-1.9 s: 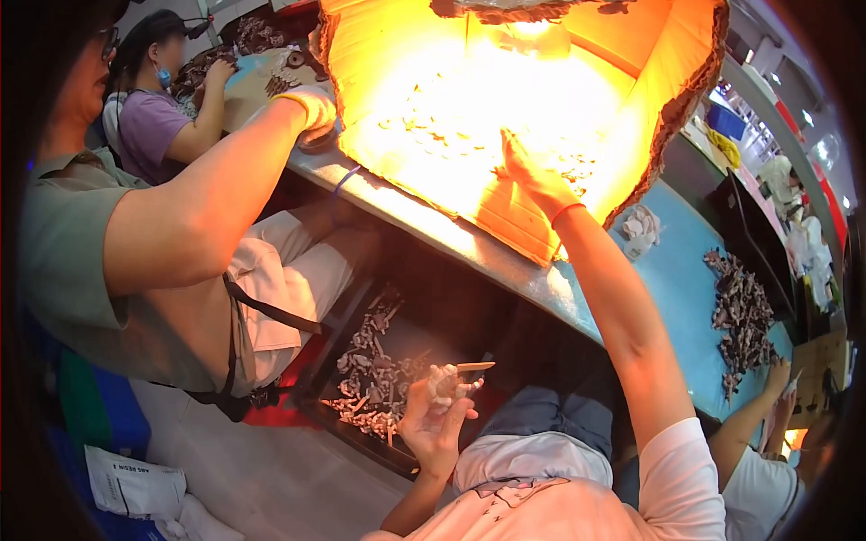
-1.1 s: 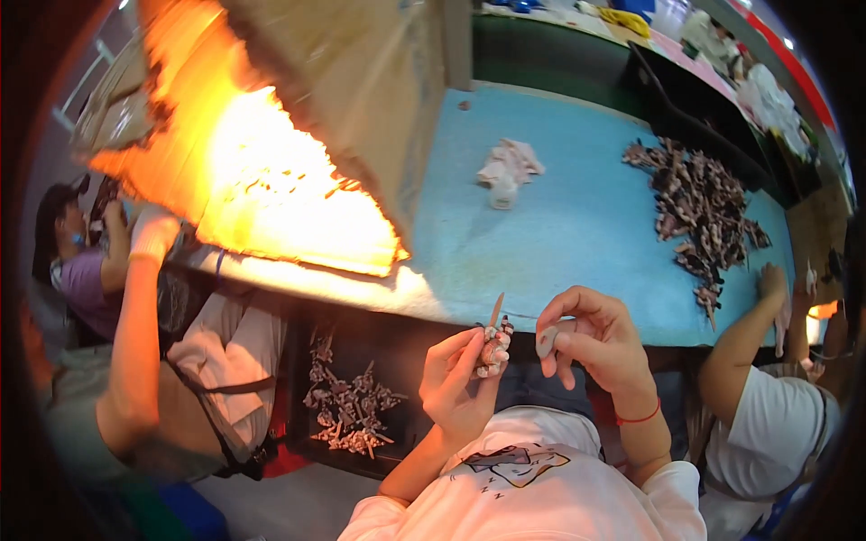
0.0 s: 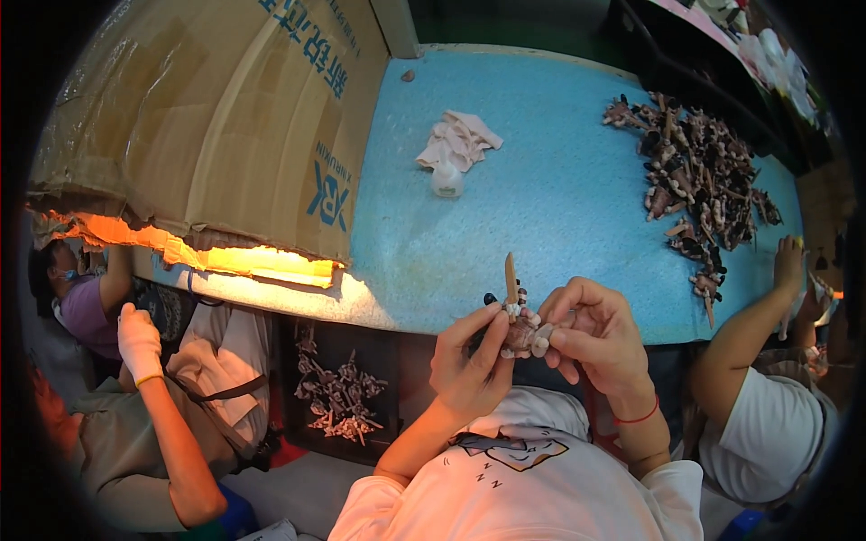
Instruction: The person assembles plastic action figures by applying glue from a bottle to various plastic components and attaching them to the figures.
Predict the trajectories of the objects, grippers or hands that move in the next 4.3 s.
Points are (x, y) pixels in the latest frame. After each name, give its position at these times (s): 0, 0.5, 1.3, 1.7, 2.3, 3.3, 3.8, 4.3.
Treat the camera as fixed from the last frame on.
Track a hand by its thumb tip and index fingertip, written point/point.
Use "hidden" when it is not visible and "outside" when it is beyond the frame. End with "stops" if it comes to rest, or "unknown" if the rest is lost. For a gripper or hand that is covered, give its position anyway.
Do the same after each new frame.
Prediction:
plastic action figure with sword: (518, 329) (520, 335) (520, 337) (520, 342) (548, 358) (566, 356) stops
small gray plastic component: (540, 339) (527, 346) (520, 348) (515, 351) (544, 369) hidden hidden hidden
left hand: (498, 339)/(502, 314) (499, 347)/(509, 323) (519, 368)/(505, 317) (519, 367)/(508, 318) (540, 388)/(543, 336) (547, 391)/(568, 340) (551, 391)/(574, 342) (539, 394)/(569, 337)
right hand: (552, 336)/(550, 321) (545, 346)/(554, 333) (542, 356)/(555, 346) (537, 364)/(553, 354) (571, 379)/(574, 336) (587, 380)/(573, 324) (581, 382)/(581, 341) (581, 381)/(565, 319)

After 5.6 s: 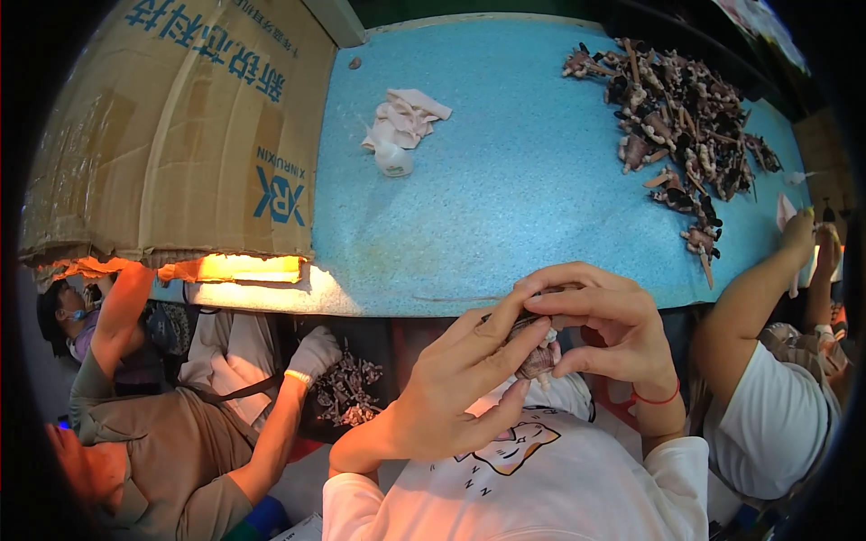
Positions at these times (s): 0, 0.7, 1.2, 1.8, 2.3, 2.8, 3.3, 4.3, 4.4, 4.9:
plastic action figure with sword: (539, 346) (526, 320) (524, 334) (525, 346) (533, 355) (532, 349) (526, 349) (563, 329) (569, 330) (586, 317)
left hand: (512, 380)/(546, 322) (491, 333)/(529, 292) (455, 331)/(534, 319) (469, 316)/(527, 340) (496, 363)/(541, 332) (541, 398)/(531, 306) (516, 382)/(517, 314) (545, 361)/(556, 296) (547, 362)/(564, 304) (567, 360)/(591, 298)
right hand: (556, 377)/(532, 301) (559, 351)/(564, 246) (541, 363)/(547, 303) (547, 378)/(556, 320) (558, 386)/(567, 333) (544, 381)/(540, 309) (532, 374)/(518, 311) (575, 348)/(565, 283) (578, 350)/(573, 286) (596, 349)/(598, 273)

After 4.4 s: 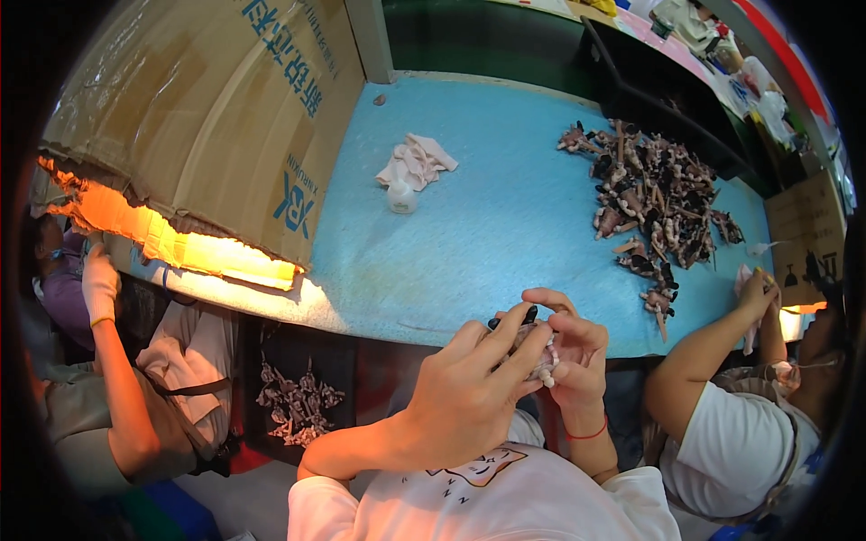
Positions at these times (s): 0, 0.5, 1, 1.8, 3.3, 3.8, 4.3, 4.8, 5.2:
plastic action figure with sword: (543, 356) (557, 345) (550, 321) (534, 315) (532, 364) (548, 371) (543, 374) (525, 364) (539, 386)
left hand: (521, 383)/(542, 332) (539, 382)/(564, 328) (523, 359)/(553, 296) (500, 341)/(534, 289) (514, 383)/(527, 332) (532, 394)/(546, 346) (516, 397)/(546, 353) (490, 345)/(533, 350) (495, 350)/(537, 374)
right hand: (548, 375)/(549, 320) (563, 374)/(571, 310) (552, 344)/(561, 284) (539, 333)/(534, 272) (541, 373)/(539, 310) (555, 379)/(559, 311) (552, 389)/(554, 325) (540, 404)/(590, 316) (531, 428)/(532, 357)

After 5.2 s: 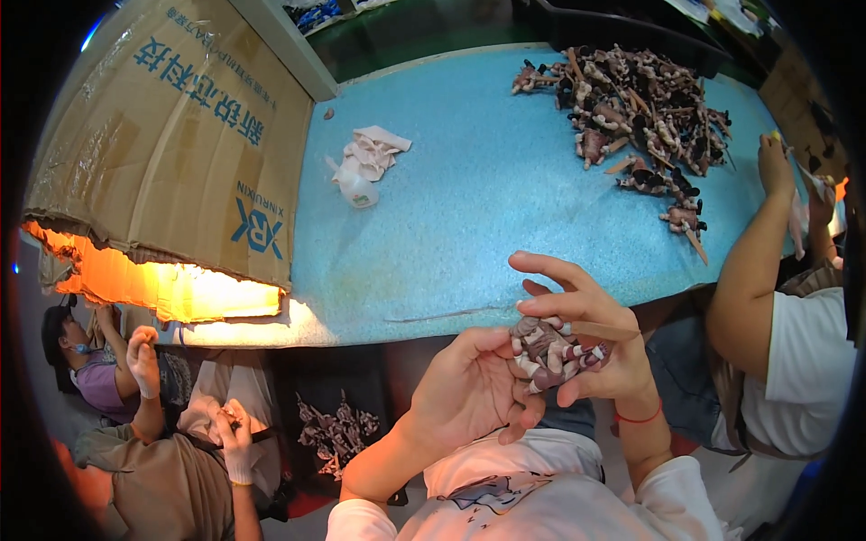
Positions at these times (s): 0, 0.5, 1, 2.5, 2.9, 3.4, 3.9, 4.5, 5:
plastic action figure with sword: (552, 354) (551, 358) (551, 366) (544, 410) (528, 391) (512, 364) (518, 362) (509, 365) (523, 366)
left hand: (490, 324)/(550, 342) (491, 314)/(558, 342) (499, 317)/(556, 348) (503, 392)/(562, 388) (513, 416)/(543, 370) (517, 381)/(509, 329) (517, 390)/(511, 334) (494, 382)/(503, 338) (511, 380)/(513, 337)
right hand: (551, 412)/(524, 316) (539, 414)/(523, 326) (541, 429)/(518, 325) (602, 431)/(516, 361) (543, 410)/(524, 299) (527, 401)/(557, 256) (527, 383)/(538, 264) (525, 381)/(525, 270) (535, 383)/(535, 266)

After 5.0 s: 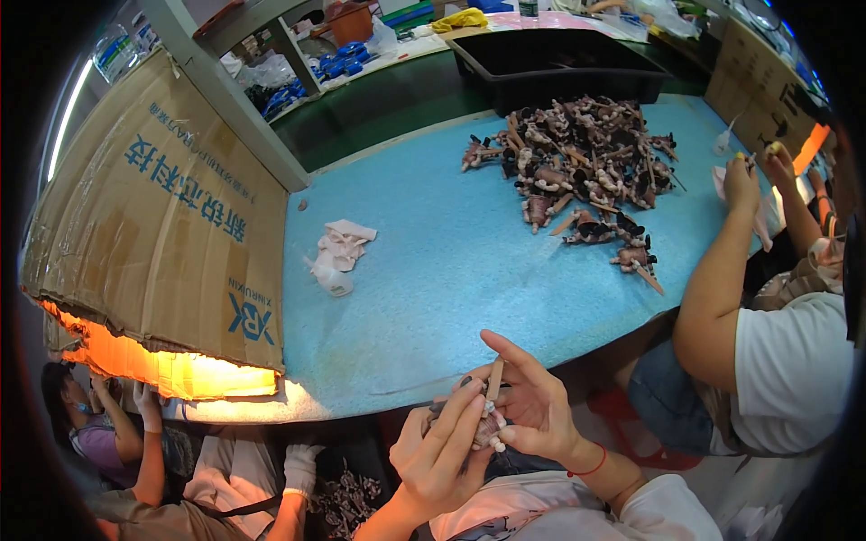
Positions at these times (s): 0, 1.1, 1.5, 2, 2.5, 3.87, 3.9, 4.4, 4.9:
plastic action figure with sword: (489, 421) (514, 395) (511, 400) (510, 397) (515, 385) (506, 380) (507, 380) (506, 389) (508, 392)
left hand: (482, 433)/(474, 398) (501, 415)/(494, 369) (496, 424)/(496, 372) (494, 423)/(496, 370) (512, 411)/(504, 371) (502, 413)/(496, 373) stops
right hand: (501, 433)/(488, 335) (526, 388)/(474, 340) (520, 393)/(471, 340) (518, 395)/(472, 338) (533, 382)/(486, 327) (524, 385)/(488, 329) (523, 385)/(487, 329) (518, 385)/(485, 330) (522, 396)/(481, 338)

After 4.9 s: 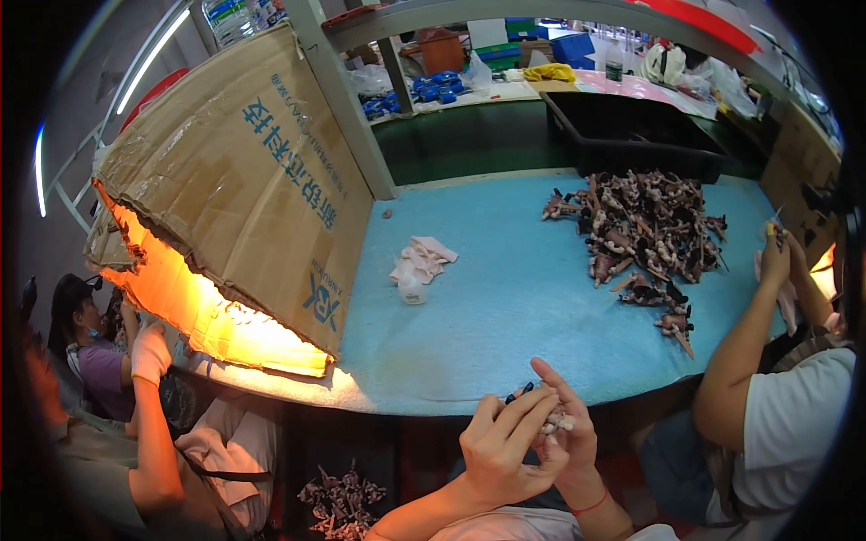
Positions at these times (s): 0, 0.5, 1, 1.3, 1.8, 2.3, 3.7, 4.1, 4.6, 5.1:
plastic action figure with sword: (552, 417) (549, 424) (553, 425) (553, 424) (531, 411) (544, 425) (368, 460) (376, 462) hidden hidden
left hand: (550, 433)/(552, 401) (544, 440)/(550, 404) (538, 443)/(551, 399) (537, 444)/(550, 399) (511, 419)/(525, 390) (500, 401)/(548, 405) (360, 453)/(368, 458) (375, 466)/(369, 465) (371, 468)/(380, 467) (477, 460)/(481, 457)
right hand: (564, 422)/(535, 369) (561, 425)/(531, 373) (565, 426)/(531, 369) (561, 422)/(530, 370) (563, 422)/(554, 366) (530, 452)/(579, 385) (534, 438)/(542, 397) (528, 435)/(523, 403) (593, 394)/(592, 374) (667, 340)/(677, 303)

